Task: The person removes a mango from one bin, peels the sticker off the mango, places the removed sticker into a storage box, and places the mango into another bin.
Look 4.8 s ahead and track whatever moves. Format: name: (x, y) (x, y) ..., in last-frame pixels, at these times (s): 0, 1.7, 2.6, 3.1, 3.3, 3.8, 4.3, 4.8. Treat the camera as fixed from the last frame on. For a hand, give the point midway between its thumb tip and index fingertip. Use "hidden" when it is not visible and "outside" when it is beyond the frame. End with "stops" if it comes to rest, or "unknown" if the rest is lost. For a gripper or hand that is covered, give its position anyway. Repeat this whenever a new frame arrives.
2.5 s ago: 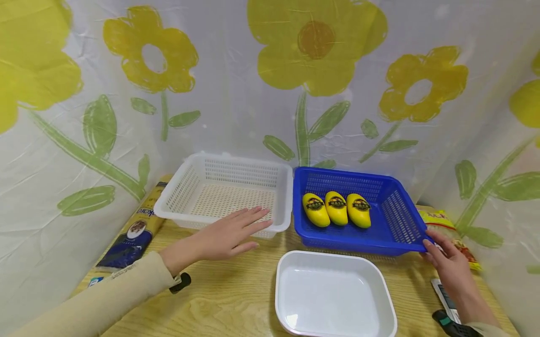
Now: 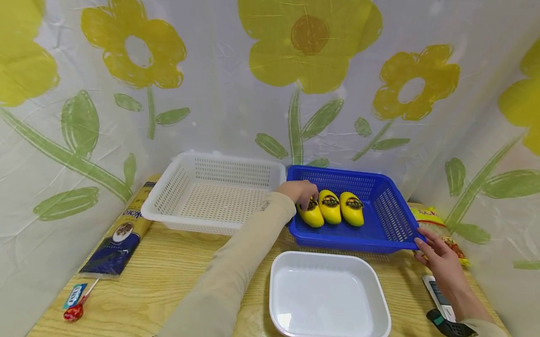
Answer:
yellow mango: (310, 213) (317, 217) (326, 212) (331, 206) (330, 203) (316, 199) (285, 232) (244, 289)
round black and gold sticker: (310, 204) (317, 211) (330, 209) (333, 205) (334, 201) (318, 196) (287, 232) (247, 291)
left hand: (304, 204) (311, 206) (319, 208) (322, 202) (321, 198) (305, 193) (277, 222) (243, 275)

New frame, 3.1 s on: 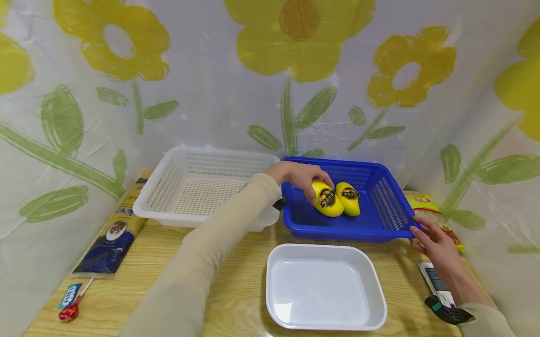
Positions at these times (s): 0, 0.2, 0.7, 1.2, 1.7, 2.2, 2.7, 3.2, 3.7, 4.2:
yellow mango: (325, 198) (324, 196) (309, 192) (279, 227) (238, 286) (231, 302) (240, 289) (240, 294) (246, 286) (251, 287)
round black and gold sticker: (327, 198) (327, 194) (311, 189) (280, 226) (241, 287) (233, 301) (240, 282) (243, 286) (247, 279) (252, 278)
left hand: (317, 194) (316, 191) (299, 186) (270, 217) (237, 271) (229, 282) (233, 268) (238, 277) (239, 270) (243, 275)

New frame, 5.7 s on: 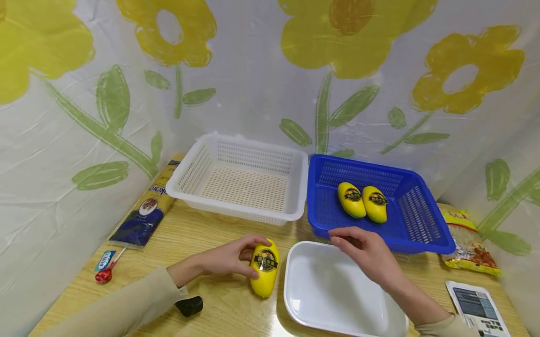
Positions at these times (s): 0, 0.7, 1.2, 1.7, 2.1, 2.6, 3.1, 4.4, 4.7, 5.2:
round black and gold sticker: (266, 261) (265, 260) (265, 261) (263, 258) (262, 255) (262, 254) (262, 254) (268, 249) (284, 254) (316, 265)
right hand: (323, 236) (271, 256) (265, 255) (269, 261) (266, 259) (265, 258) (267, 254) (270, 245) (287, 244) (312, 258)

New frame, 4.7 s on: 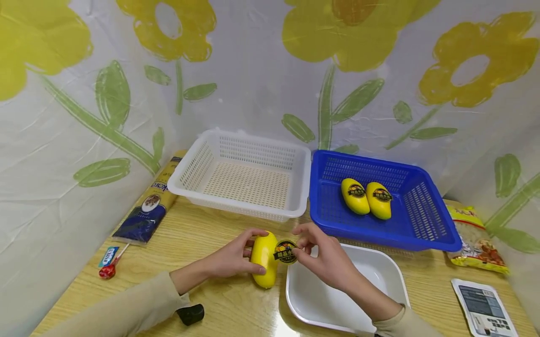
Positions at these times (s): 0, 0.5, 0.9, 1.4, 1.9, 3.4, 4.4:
round black and gold sticker: (286, 252) (318, 263) (322, 273) (310, 274) stops
right hand: (288, 242) (315, 256) (318, 269) (307, 270) (304, 269) (304, 268) (319, 273)

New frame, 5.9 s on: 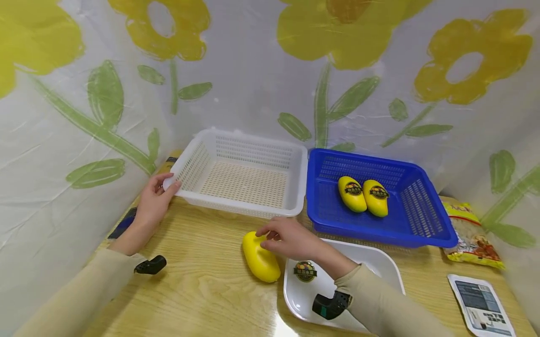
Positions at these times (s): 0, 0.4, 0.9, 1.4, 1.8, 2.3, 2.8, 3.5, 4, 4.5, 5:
yellow mango: (261, 257) (260, 255) (258, 260) (252, 257) (275, 224) (298, 189) (282, 164) (267, 179) (221, 170) stops
right hand: (254, 239) (244, 245) (238, 257) (239, 256) (265, 214) (291, 176) (270, 155) (258, 172) (255, 182) (254, 181) (255, 169)

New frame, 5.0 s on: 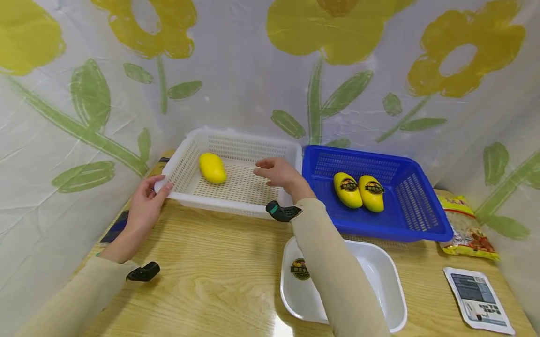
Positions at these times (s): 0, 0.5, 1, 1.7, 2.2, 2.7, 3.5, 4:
left hand: (164, 179) (164, 179) (165, 180) (159, 174) (210, 153) (297, 153) (339, 159) (341, 172)
right hand: (249, 168) (295, 161) (413, 198) (433, 223) stops

